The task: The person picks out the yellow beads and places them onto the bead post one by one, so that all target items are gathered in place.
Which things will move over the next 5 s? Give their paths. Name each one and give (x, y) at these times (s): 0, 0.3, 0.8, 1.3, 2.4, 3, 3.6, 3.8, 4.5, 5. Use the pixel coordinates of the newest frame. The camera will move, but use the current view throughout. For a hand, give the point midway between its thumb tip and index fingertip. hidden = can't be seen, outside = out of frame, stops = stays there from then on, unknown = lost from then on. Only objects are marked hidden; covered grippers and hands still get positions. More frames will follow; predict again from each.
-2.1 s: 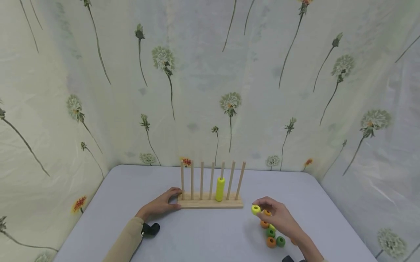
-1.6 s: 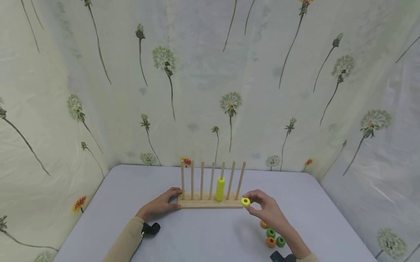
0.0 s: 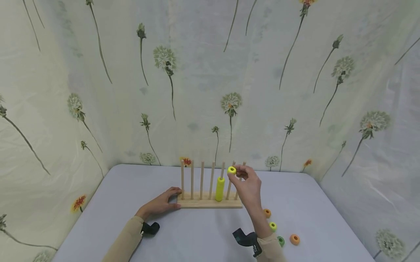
yellow bead: (232, 171) (232, 167) (229, 164) (226, 160) (224, 161) (225, 163) (221, 177) stops
right hand: (238, 169) (238, 166) (234, 162) (233, 159) (230, 159) (230, 159) (231, 160) (231, 160) (231, 165) (236, 196)

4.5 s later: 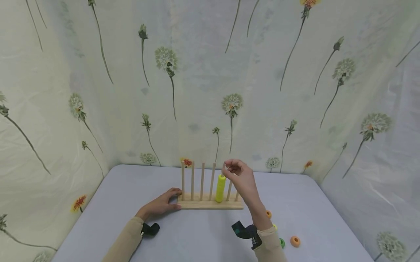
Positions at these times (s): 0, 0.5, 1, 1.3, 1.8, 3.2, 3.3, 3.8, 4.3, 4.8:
yellow bead: (275, 227) (275, 227) (275, 227) (275, 227) (275, 227) (273, 228) (273, 228) (273, 227) (275, 220) (270, 213)
right hand: (231, 166) (236, 197) (261, 208) (273, 210) (279, 214) (277, 224) (277, 224) (277, 223) (279, 216) (275, 209)

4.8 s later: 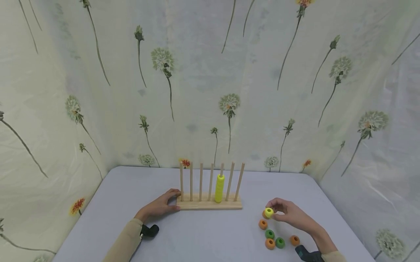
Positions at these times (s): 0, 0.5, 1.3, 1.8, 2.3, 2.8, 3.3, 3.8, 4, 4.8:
yellow bead: (268, 213) (265, 200) (268, 176) (261, 175) (258, 174) (247, 172) (235, 169) (227, 166) (227, 164) (225, 160)
right hand: (273, 208) (270, 198) (274, 175) (266, 173) (263, 173) (253, 171) (241, 168) (233, 165) (233, 163) (231, 160)

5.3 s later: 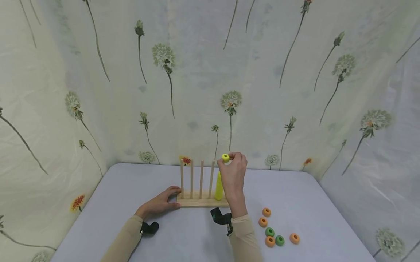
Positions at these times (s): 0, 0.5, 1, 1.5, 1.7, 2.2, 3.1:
yellow bead: (225, 158) (224, 160) (224, 161) (222, 168) stops
right hand: (232, 157) (230, 159) (230, 161) (232, 162) (234, 162) (237, 162) (243, 165)

